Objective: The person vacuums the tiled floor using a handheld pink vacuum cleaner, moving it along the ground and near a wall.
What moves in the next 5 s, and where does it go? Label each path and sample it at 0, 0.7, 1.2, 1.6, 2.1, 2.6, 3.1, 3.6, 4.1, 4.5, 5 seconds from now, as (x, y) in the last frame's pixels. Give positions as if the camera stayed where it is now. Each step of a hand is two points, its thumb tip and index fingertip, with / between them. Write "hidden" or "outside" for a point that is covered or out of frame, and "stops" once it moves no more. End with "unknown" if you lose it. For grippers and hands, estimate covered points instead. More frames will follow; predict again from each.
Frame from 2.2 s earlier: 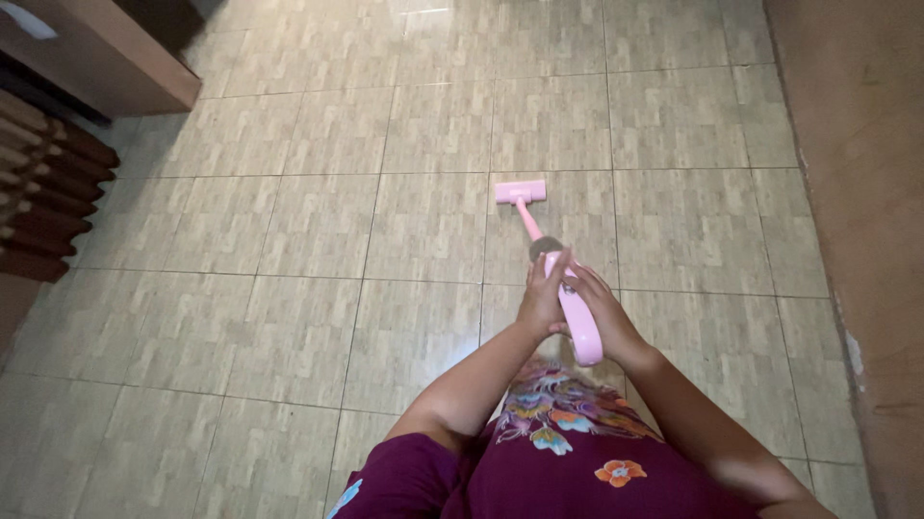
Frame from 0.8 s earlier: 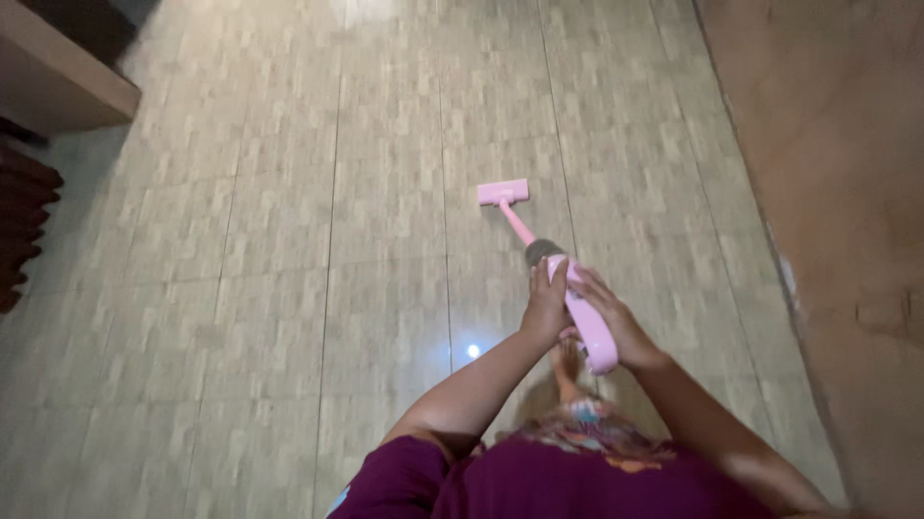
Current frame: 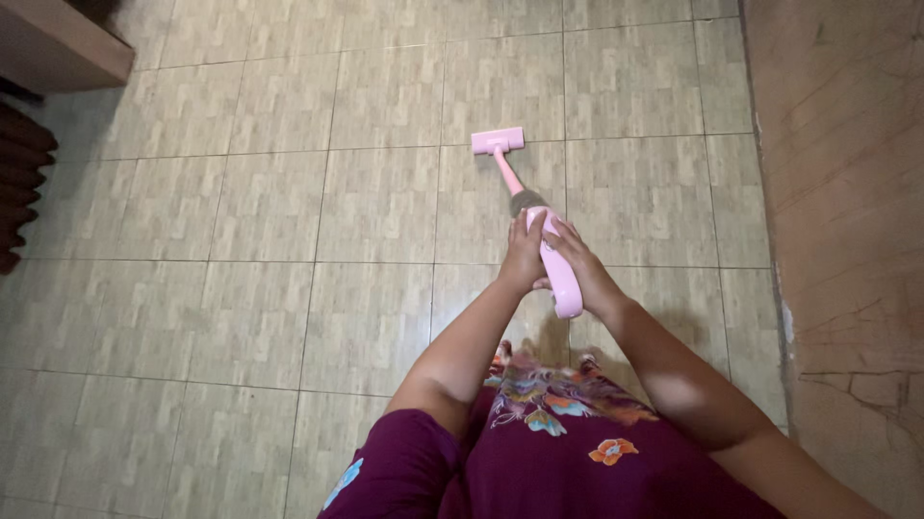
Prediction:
pink handheld vacuum cleaner: (530, 209) (535, 238) (547, 265) (548, 240) (544, 209) (543, 222) (561, 234) (565, 241) (572, 242) (565, 223) (564, 196)
left hand: (559, 261)/(542, 212) (562, 284)/(552, 233) (572, 312)/(565, 264) (569, 299)/(564, 244) (566, 263)/(558, 215) (567, 275)/(556, 228) (584, 278)/(580, 231) (595, 288)/(586, 237) (601, 274)/(605, 235) (592, 274)/(589, 228) (590, 249)/(584, 200)
right hand: (542, 278)/(539, 233) (552, 300)/(547, 253) (575, 309)/(567, 284) (564, 312)/(560, 265) (560, 274)/(560, 230) (557, 293)/(559, 246) (591, 261)/(579, 246) (583, 308)/(588, 256) (594, 304)/(611, 262) (579, 290)/(585, 254) (571, 262)/(580, 215)

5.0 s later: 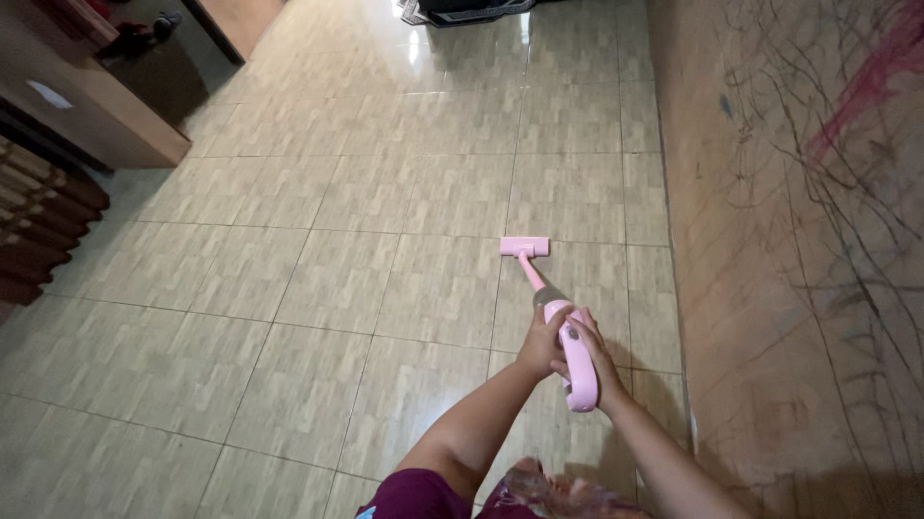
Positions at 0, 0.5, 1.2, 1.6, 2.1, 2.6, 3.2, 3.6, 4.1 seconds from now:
pink handheld vacuum cleaner: (552, 301) (554, 322) (561, 325) (565, 320) (564, 319) (563, 317) (567, 330) (574, 333) (580, 335)
left hand: (575, 353)/(570, 306) (573, 359)/(569, 321) (588, 376)/(581, 327) (590, 378)/(584, 328) (587, 372)/(582, 324) (589, 372)/(582, 323) (593, 366)/(589, 323) (606, 379)/(599, 329) (606, 390)/(598, 343)
right hand: (556, 364)/(566, 320) (564, 386)/(560, 346) (570, 397)/(570, 359) (572, 396)/(570, 361) (564, 390)/(571, 357) (560, 389)/(571, 354) (575, 387)/(582, 353) (578, 397)/(589, 359) (587, 405)/(591, 372)

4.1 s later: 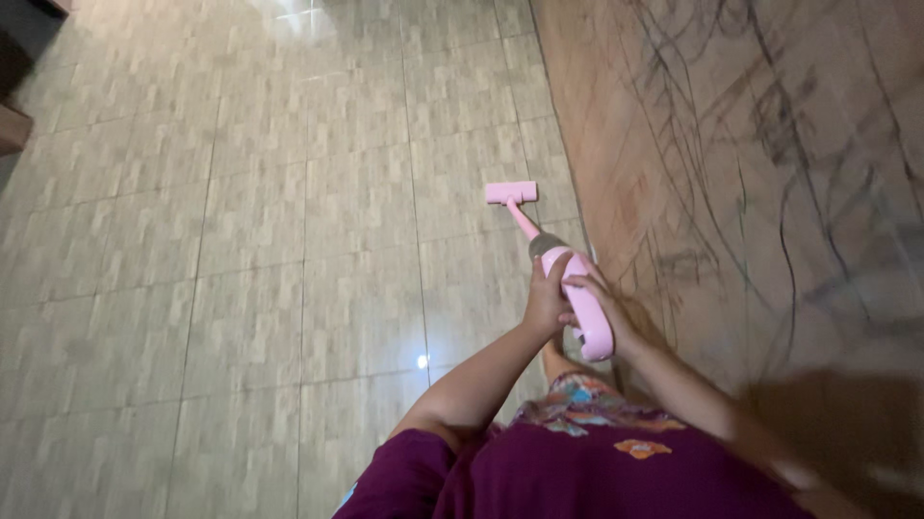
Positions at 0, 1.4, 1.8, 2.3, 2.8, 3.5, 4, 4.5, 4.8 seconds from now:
pink handheld vacuum cleaner: (549, 249) (555, 236) (563, 244) (564, 242) (565, 228) (569, 256) (572, 247) (567, 267) (562, 275)
left hand: (580, 297)/(568, 254) (575, 287)/(574, 240) (594, 289)/(586, 242) (590, 285)/(586, 243) (585, 273)/(587, 235) (584, 270)/(573, 261) (600, 293)/(595, 244) (593, 303)/(590, 265) (587, 305)/(586, 272)
right hand: (564, 315)/(565, 283) (576, 287)/(571, 270) (574, 307)/(582, 272) (596, 285)/(592, 264) (584, 295)/(579, 267) (595, 296)/(598, 272) (601, 293)/(593, 277) (592, 319)/(583, 297) (599, 310)/(585, 297)

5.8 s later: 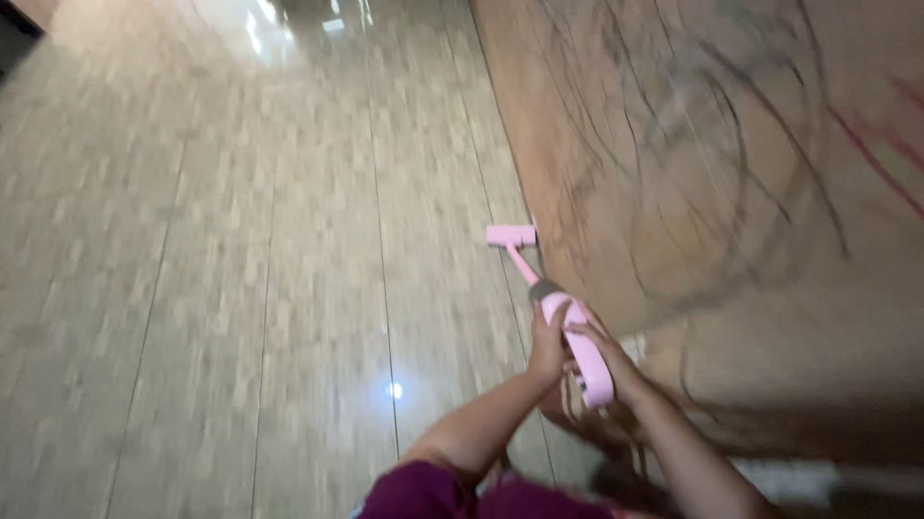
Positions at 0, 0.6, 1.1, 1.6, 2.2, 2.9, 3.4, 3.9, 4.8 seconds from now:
pink handheld vacuum cleaner: (547, 296) (555, 273) (558, 352) (546, 367) (530, 338) (513, 273) (500, 290) (490, 329) (489, 283)
left hand: (563, 307)/(561, 300) (576, 316)/(567, 277) (582, 395)/(568, 355) (581, 394)/(566, 355) (561, 377)/(551, 343) (534, 307)/(531, 279) (525, 330)/(516, 294) (530, 365)/(509, 321) (517, 324)/(508, 289)
right hand: (580, 330)/(573, 310) (568, 319)/(558, 301) (586, 388)/(575, 362) (572, 442)/(563, 390) (545, 417)/(550, 367) (524, 345)/(530, 299) (511, 365)/(517, 304) (507, 404)/(506, 338) (506, 348)/(503, 313)

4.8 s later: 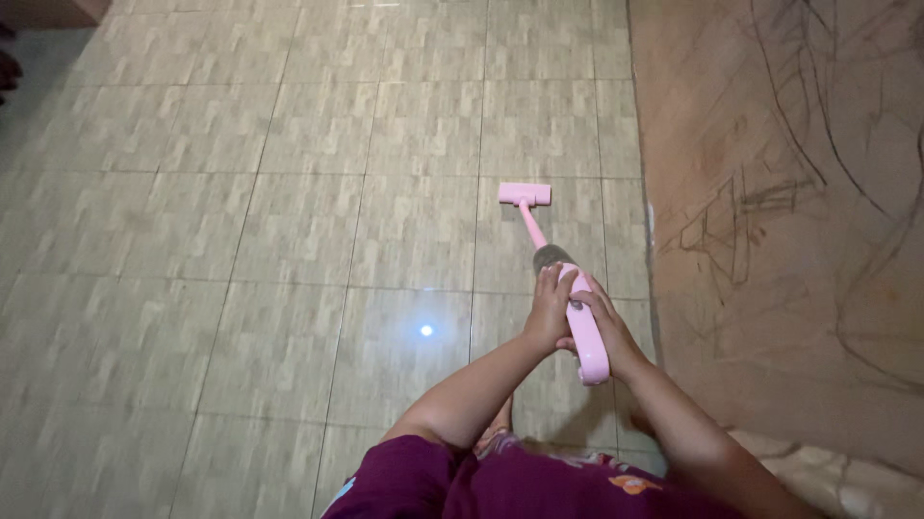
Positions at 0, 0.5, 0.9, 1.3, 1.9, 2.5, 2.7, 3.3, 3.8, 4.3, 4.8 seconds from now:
pink handheld vacuum cleaner: (553, 262) (553, 252) (544, 282) (538, 326) (536, 336) (552, 326) (553, 313) (535, 258) (544, 270) (546, 326) (542, 332)
left hand: (577, 309)/(572, 270) (584, 304)/(588, 269) (576, 331)/(576, 294) (570, 369)/(567, 330) (568, 382)/(566, 341) (580, 378)/(583, 341) (579, 373)/(582, 331) (557, 308)/(558, 272) (573, 322)/(575, 288) (580, 383)/(574, 338) (569, 384)/(560, 341)
right hand: (565, 335)/(566, 298) (569, 335)/(576, 305) (561, 360)/(566, 321) (567, 391)/(562, 370) (556, 420)/(560, 382) (572, 408)/(572, 380) (571, 395)/(573, 366) (559, 320)/(546, 300) (570, 348)/(557, 325) (573, 416)/(567, 386) (579, 407)/(561, 383)

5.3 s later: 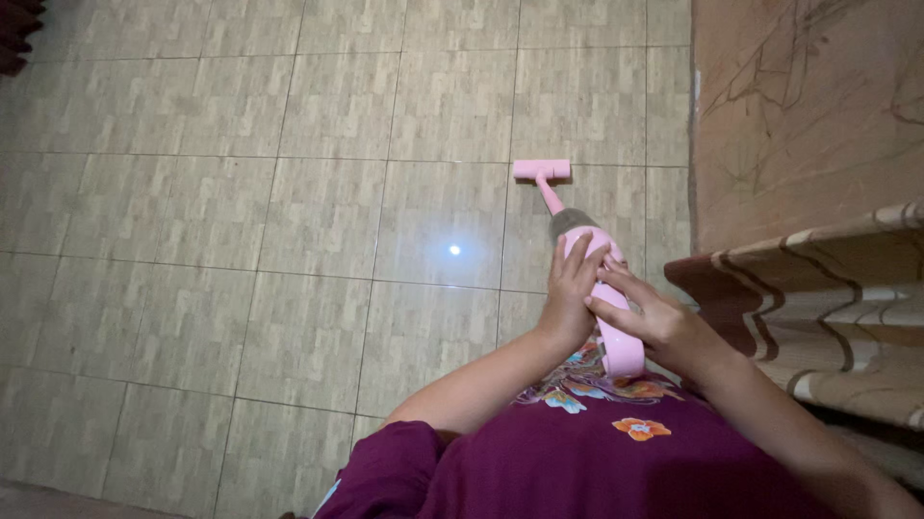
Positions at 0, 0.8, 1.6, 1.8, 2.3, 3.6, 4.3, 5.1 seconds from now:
pink handheld vacuum cleaner: (576, 229) (578, 204) (566, 178) (566, 171) (585, 183) (585, 208) (557, 174) (526, 265)
left hand: (599, 289)/(604, 247) (603, 254)/(605, 207) (560, 231)/(546, 205) (571, 206)/(553, 208) (620, 240)/(576, 222) (621, 246)/(558, 243) (558, 210)/(537, 195) (578, 296)/(559, 277)
right hand: (617, 327)/(589, 302) (606, 300)/(588, 276) (577, 221)/(564, 243) (576, 219)/(577, 213) (613, 247)/(603, 254) (611, 246)/(579, 263) (569, 211)/(561, 220) (550, 303)/(523, 294)

